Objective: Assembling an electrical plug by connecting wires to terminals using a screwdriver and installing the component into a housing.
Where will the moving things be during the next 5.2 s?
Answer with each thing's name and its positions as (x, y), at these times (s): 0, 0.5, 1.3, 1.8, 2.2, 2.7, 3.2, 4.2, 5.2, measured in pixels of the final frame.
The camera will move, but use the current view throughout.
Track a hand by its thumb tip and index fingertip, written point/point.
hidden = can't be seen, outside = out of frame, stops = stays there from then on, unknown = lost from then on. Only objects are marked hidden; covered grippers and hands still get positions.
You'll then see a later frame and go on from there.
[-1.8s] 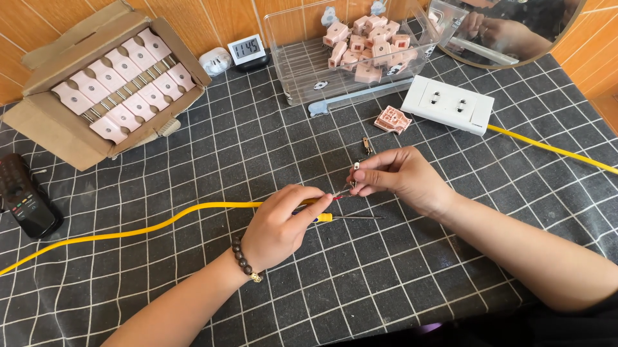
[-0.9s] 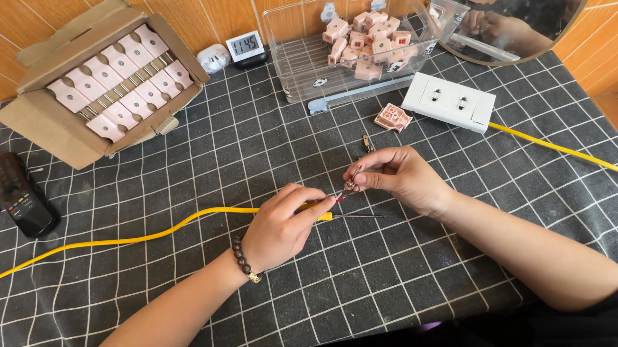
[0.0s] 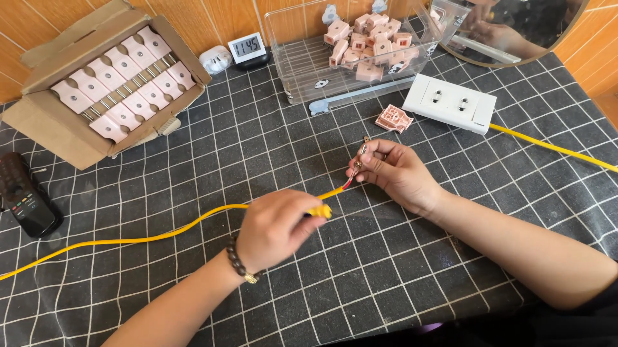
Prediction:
yellow and blue screwdriver: (323, 211) (289, 189) (296, 183) (295, 185) (294, 186) (297, 188) (309, 217) (307, 216) (302, 209)
metal plug prong: (361, 156) (354, 167) (356, 166) (355, 168) (355, 167) (355, 165) (357, 162) (344, 157) (339, 153)
left hand: (326, 218)/(323, 206) (287, 179)/(292, 186) (292, 185)/(301, 179) (290, 189)/(295, 171) (288, 190)/(294, 174) (298, 196)/(309, 187) (314, 212)/(315, 202) (311, 209)/(313, 202) (302, 207)/(307, 197)
right hand: (361, 155)/(356, 155) (355, 166)/(352, 163) (356, 166)/(354, 166) (353, 168)/(353, 168) (354, 166)/(353, 167) (354, 165)/(352, 166) (358, 160)/(353, 161) (350, 174)/(345, 170) (370, 163)/(366, 154)

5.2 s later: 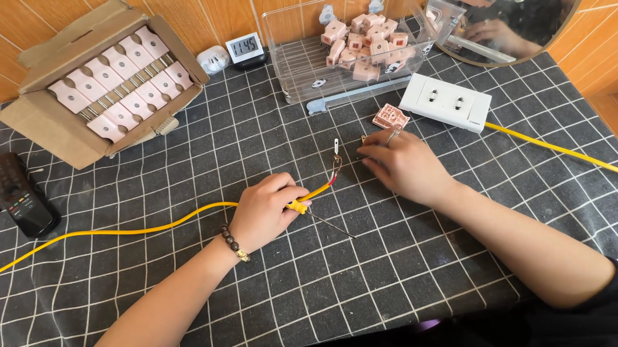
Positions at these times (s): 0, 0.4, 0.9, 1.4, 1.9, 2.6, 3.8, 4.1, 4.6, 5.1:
yellow and blue screwdriver: (300, 207) (301, 209) (300, 210) (302, 215) (303, 220) (305, 218) (285, 182) (279, 167) (285, 184) (283, 184)
metal plug prong: (364, 140) (365, 139) (364, 147) (362, 156) (355, 163) (355, 163) (356, 163) (354, 164) (353, 165) (351, 170)
left hand: (300, 205)/(305, 195) (300, 206)/(306, 196) (302, 205)/(306, 197) (308, 206)/(310, 201) (313, 210)/(312, 204) (311, 211)/(311, 205) (292, 189)/(292, 164) (278, 176)/(278, 162) (281, 181)/(284, 182) (275, 176)/(281, 185)
right hand: (367, 161)/(363, 153) (377, 157)/(368, 148) (383, 155)/(383, 150) (362, 160)/(358, 149) (355, 162)/(351, 155) (357, 162)/(351, 158) (356, 165)/(350, 162) (354, 165)/(348, 161) (354, 166)/(347, 163) (351, 172)/(345, 168)

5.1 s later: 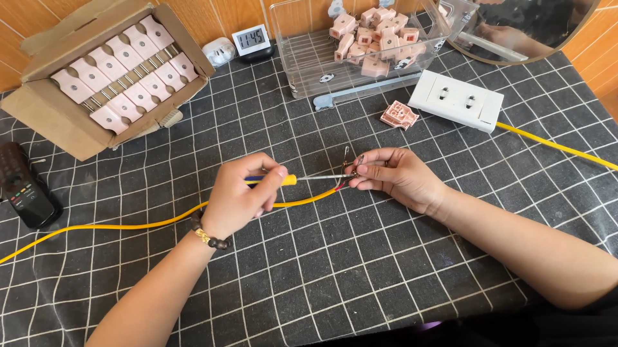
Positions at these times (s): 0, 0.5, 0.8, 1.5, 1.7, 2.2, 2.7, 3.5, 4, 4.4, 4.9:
yellow and blue screwdriver: (289, 180) (289, 180) (295, 178) (291, 178) (291, 179) (292, 180) (292, 181) (298, 183) (302, 186) (283, 169) (277, 175)
left hand: (281, 172)/(287, 181) (282, 171)/(288, 182) (285, 183)/(299, 186) (286, 174)/(291, 172) (285, 173)/(289, 173) (288, 176)/(294, 176) (288, 175)/(292, 175) (289, 185)/(299, 193) (302, 192)/(308, 180) (284, 173)/(285, 163) (319, 207)/(323, 201)

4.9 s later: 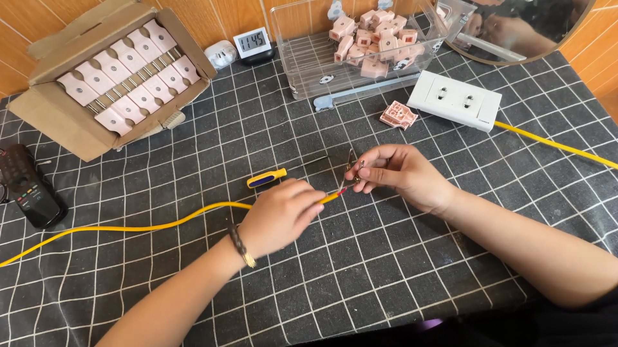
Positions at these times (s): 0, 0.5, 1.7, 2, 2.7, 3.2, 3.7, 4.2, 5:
yellow cable: (174, 224) (174, 223) (176, 234) (178, 237) (179, 239) (180, 246) (178, 248) (177, 254) (173, 259)
metal plug prong: (351, 159) (336, 152) (343, 151) (356, 169) (353, 168) (353, 159) (336, 181) (330, 200) (331, 210)
metal plug prong: (360, 170) (340, 161) (350, 161) (368, 170) (363, 169) (366, 162) (351, 180) (341, 199) (342, 209)
pink plug housing base: (399, 115) (392, 109) (370, 156) (361, 173) (357, 176) (356, 174) (344, 197) (338, 218) (341, 226)
left hand: (319, 205)/(323, 199) (312, 199)/(320, 192) (317, 204)/(334, 185) (319, 207)/(340, 197) (315, 208)/(336, 196) (320, 214)/(344, 200) (327, 204)/(328, 195) (330, 202)/(333, 197) (384, 128)/(387, 116)
right hand: (359, 172)/(353, 169) (385, 148)/(381, 127) (364, 172)/(356, 153) (350, 183)/(345, 167) (348, 179)/(336, 171) (355, 162)/(334, 161) (338, 189)/(323, 195) (325, 217)/(321, 224) (331, 226)/(326, 234)

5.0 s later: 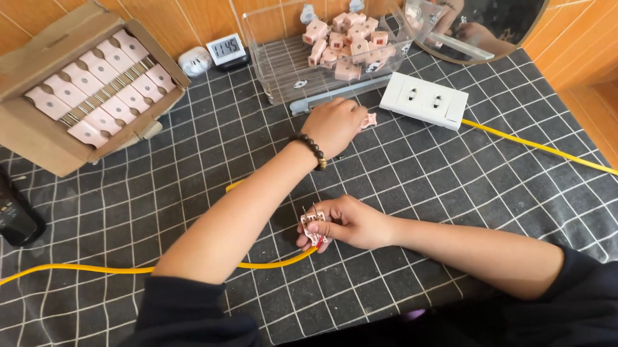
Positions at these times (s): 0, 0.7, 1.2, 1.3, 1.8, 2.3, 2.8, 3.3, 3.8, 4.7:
yellow cable: (150, 270) (150, 271) (154, 262) (154, 260) (158, 256) (159, 253) (159, 252) (151, 258) (161, 258) (156, 251)
metal plug prong: (305, 213) (306, 207) (322, 180) (322, 177) (318, 176) (314, 174) (312, 216) (311, 263) (317, 299) (319, 176)
metal plug prong: (316, 211) (317, 205) (332, 181) (332, 178) (327, 176) (323, 175) (319, 175) (323, 262) (327, 298) (330, 177)
pink plug housing base: (315, 227) (315, 223) (324, 197) (324, 193) (328, 196) (324, 198) (330, 195) (317, 257) (321, 289) (324, 189)
pink plug housing cover: (368, 120) (304, 180) (296, 196) (296, 195) (311, 201) (314, 200) (322, 198) (314, 259) (321, 291) (321, 190)
small dark screw: (338, 158) (338, 158) (338, 158) (338, 158) (338, 158) (338, 158) (338, 158) (338, 158) (329, 171) (309, 202)
left hand: (358, 128)/(361, 116) (289, 182)/(300, 181) (280, 198)/(295, 191) (297, 213)/(297, 192) (315, 216)/(320, 200) (314, 214)/(319, 202) (320, 213)/(331, 195) (306, 196)/(317, 175) (308, 202)/(312, 201) (307, 203)/(308, 197)
right hand: (305, 228)/(302, 236) (307, 223)/(300, 229) (316, 191)/(305, 199) (316, 186)/(305, 195) (316, 189)/(310, 195) (317, 213)/(306, 196) (317, 204)/(312, 191) (314, 260)/(301, 249) (316, 281)/(300, 276) (310, 209)/(307, 181)

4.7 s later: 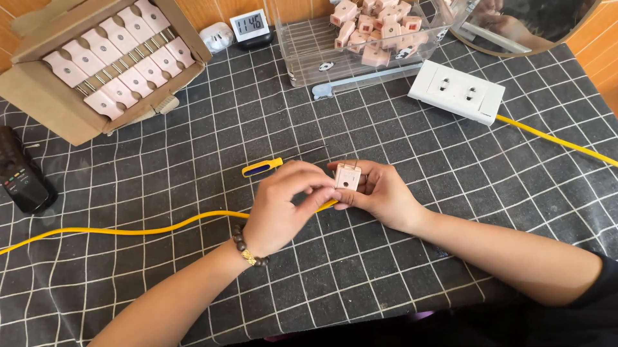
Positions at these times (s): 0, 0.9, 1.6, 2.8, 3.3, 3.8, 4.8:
yellow cable: (172, 227) (171, 228) (135, 233) (174, 223) stops
yellow and blue screwdriver: (275, 163) (275, 163) (290, 179) (320, 208) (324, 197) (312, 199) (322, 197)
small dark screw: (335, 188) (340, 193) (348, 177) (344, 179) stops
left hand: (331, 190)/(334, 183) (333, 188)/(334, 172) (289, 194)/(297, 176) (328, 218)/(315, 229) (305, 211)/(314, 208) (321, 212)/(302, 198) (311, 218)/(320, 216)
right hand: (332, 197)/(329, 168) (327, 205)/(322, 182) (340, 189)/(329, 174) stops

